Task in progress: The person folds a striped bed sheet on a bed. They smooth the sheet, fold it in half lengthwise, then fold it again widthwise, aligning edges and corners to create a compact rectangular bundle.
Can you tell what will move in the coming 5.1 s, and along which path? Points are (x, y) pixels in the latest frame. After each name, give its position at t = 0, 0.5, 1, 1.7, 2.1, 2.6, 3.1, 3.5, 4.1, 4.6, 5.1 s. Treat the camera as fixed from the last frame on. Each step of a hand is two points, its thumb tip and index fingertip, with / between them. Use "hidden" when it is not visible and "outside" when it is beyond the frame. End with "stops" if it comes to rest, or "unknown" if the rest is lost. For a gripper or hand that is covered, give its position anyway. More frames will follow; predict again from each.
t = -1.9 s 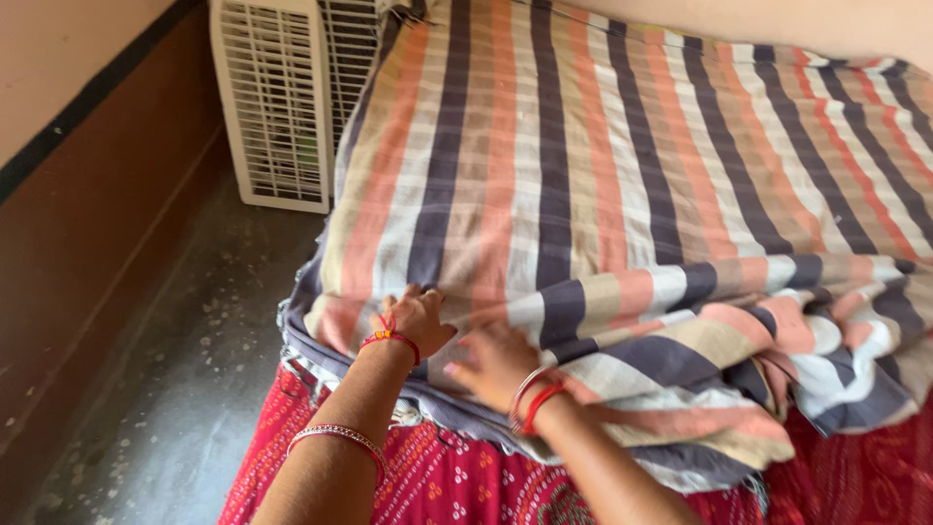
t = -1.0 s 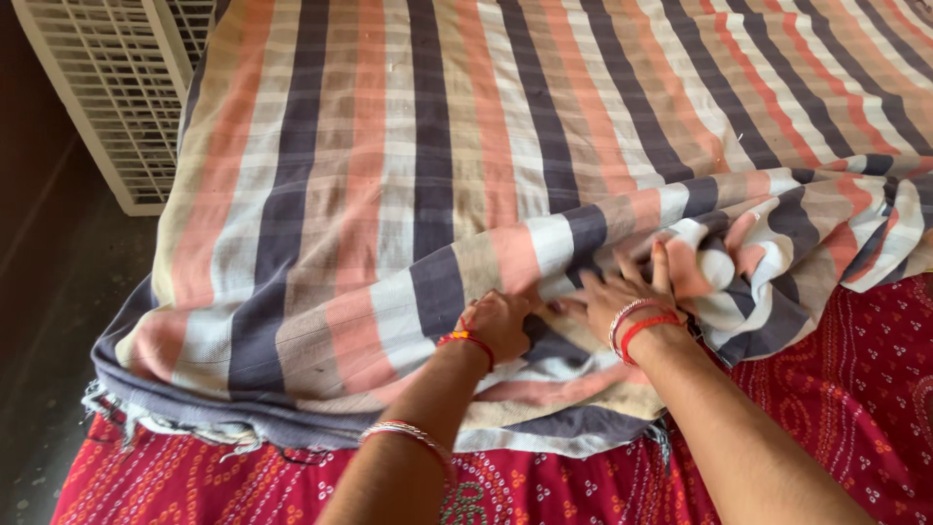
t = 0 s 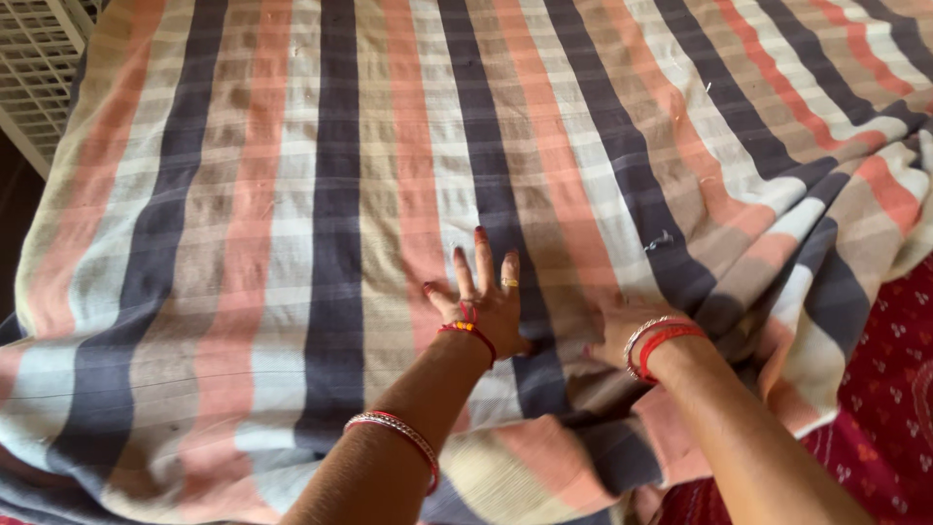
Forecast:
striped bed sheet: (452, 233) (481, 237) (464, 246) (455, 241) (477, 218) (512, 236) (556, 231) (572, 199) (615, 192) (694, 251) (657, 263)
left hand: (537, 355)/(507, 251) (535, 390)/(474, 271) (533, 401)/(473, 281) (531, 387)/(479, 286) (513, 360)/(488, 309) (517, 379)/(488, 314) (541, 355)/(513, 322) (810, 361)/(779, 258) (835, 359)/(797, 345) outside outside/(916, 519)
right hand: (588, 350)/(598, 294) (560, 366)/(560, 346) (571, 273)/(599, 229) (570, 252)/(595, 226) (582, 328)/(601, 268) (596, 362)/(594, 315) (869, 328)/(904, 293) (868, 238)/(868, 243) outside outside outside

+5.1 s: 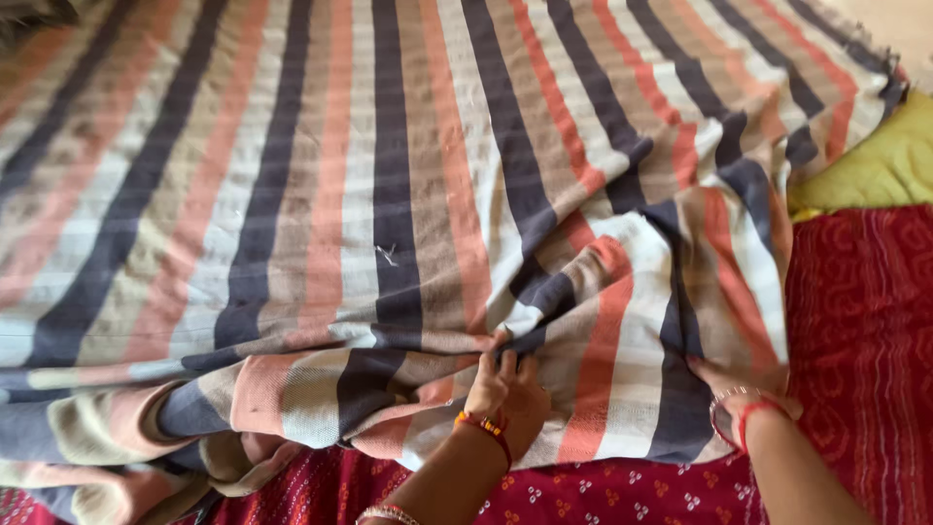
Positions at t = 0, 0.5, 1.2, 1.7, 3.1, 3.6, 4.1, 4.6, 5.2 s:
striped bed sheet: (379, 226) (396, 222) (436, 242) (442, 259) (569, 235) (605, 243) (635, 264) (842, 252) (712, 236)
left hand: (531, 397)/(526, 388) (615, 383)/(592, 388) (691, 433)/(658, 427) (705, 515)/(672, 489) (843, 414)/(854, 400) (903, 422)/(874, 403) outside/(912, 360) outside outside/(899, 356)
right hand: (703, 369)/(781, 401) (874, 351)/(851, 338) (792, 418)/(748, 408) (797, 385)/(737, 374) (813, 306)/(778, 306) outside (919, 325)/(925, 334) (854, 381)/(825, 371) (854, 305)/(808, 303)

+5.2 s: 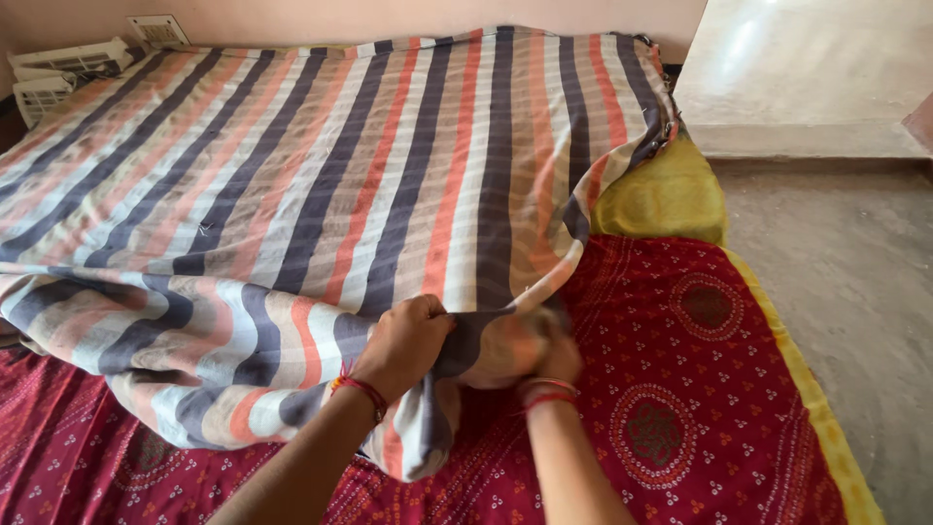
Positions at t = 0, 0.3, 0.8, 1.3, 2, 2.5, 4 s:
striped bed sheet: (335, 226) (365, 241) (382, 239) (382, 248) (413, 257) (410, 245) (586, 191)
left hand: (449, 320)/(444, 322) (506, 355)/(493, 338) (631, 373)/(630, 367) (632, 368)/(647, 363) (777, 431)/(718, 349) (772, 361)/(726, 329) (817, 362)/(776, 334)
right hand: (548, 312)/(537, 311) (663, 335)/(664, 317) (681, 319)/(669, 320) (653, 300)/(633, 307) (785, 329)/(780, 292) (759, 311)/(751, 310) (750, 296)/(728, 311)

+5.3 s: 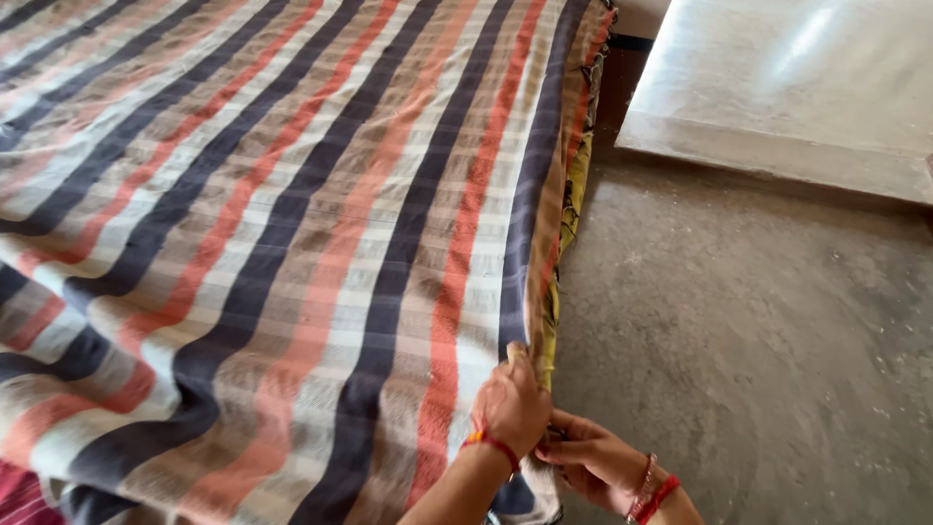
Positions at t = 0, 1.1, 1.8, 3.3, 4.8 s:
striped bed sheet: (284, 248) (331, 232) (356, 186) (408, 183) (427, 159)
left hand: (549, 386)/(515, 343) (573, 389)/(563, 389) (524, 273)/(511, 255) (544, 237)/(521, 206) (539, 181)/(500, 148)
right hand: (543, 439)/(526, 418) (584, 339)/(581, 335) (552, 238)/(554, 240) (590, 241)/(585, 244) (562, 178)/(559, 181)

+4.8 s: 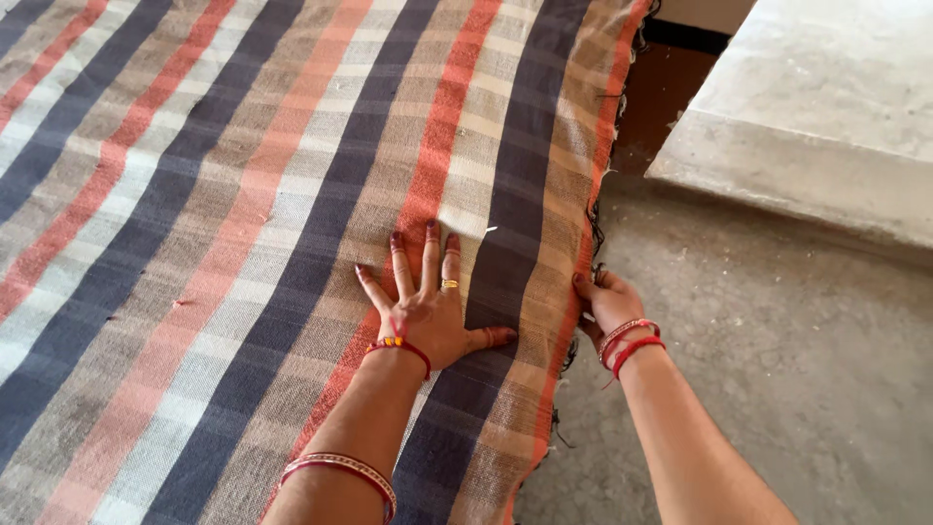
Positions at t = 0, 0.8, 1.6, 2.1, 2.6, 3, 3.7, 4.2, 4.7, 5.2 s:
striped bed sheet: (299, 255) (334, 193) (365, 79) (386, 48) (406, 36) (405, 37) (413, 30) (403, 28) (406, 27) (414, 19)
left hand: (514, 338)/(448, 240) (514, 183)/(485, 148) (516, 96)/(507, 73) (535, 62)/(531, 45) (567, 41)/(559, 21) (572, 36)/(564, 11) (552, 3)/outside outside outside outside
right hand: (579, 276)/(574, 275) (625, 190)/(613, 201) (624, 93)/(617, 104) (617, 50)/(599, 59) (612, 42)/(607, 52) (621, 39)/(620, 54) (635, 31)/(643, 39) (592, 15)/(591, 48) (600, 11)/(593, 41) (604, 10)/(593, 30)

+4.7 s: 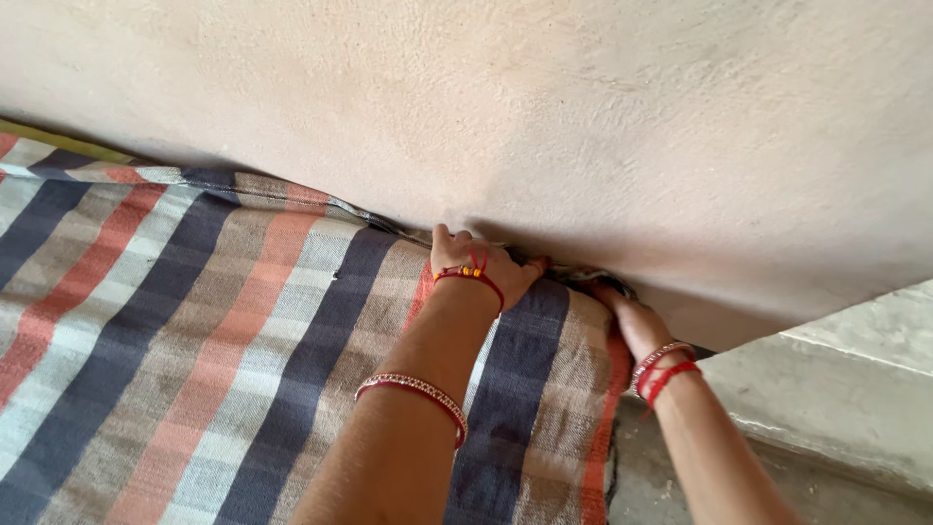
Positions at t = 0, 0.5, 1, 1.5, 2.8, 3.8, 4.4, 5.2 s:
striped bed sheet: (292, 350) (303, 348) (299, 351) (297, 348) (226, 435) outside outside outside
left hand: (544, 265)/(498, 270) (543, 280)/(511, 263) (534, 264)/(498, 259) (522, 264)/(484, 254) (508, 411)/(477, 354) outside outside outside
right hand: (600, 286)/(589, 305) (608, 302)/(592, 315) (600, 303)/(586, 316) (543, 266)/(535, 280) (514, 435)/(530, 357) outside outside outside

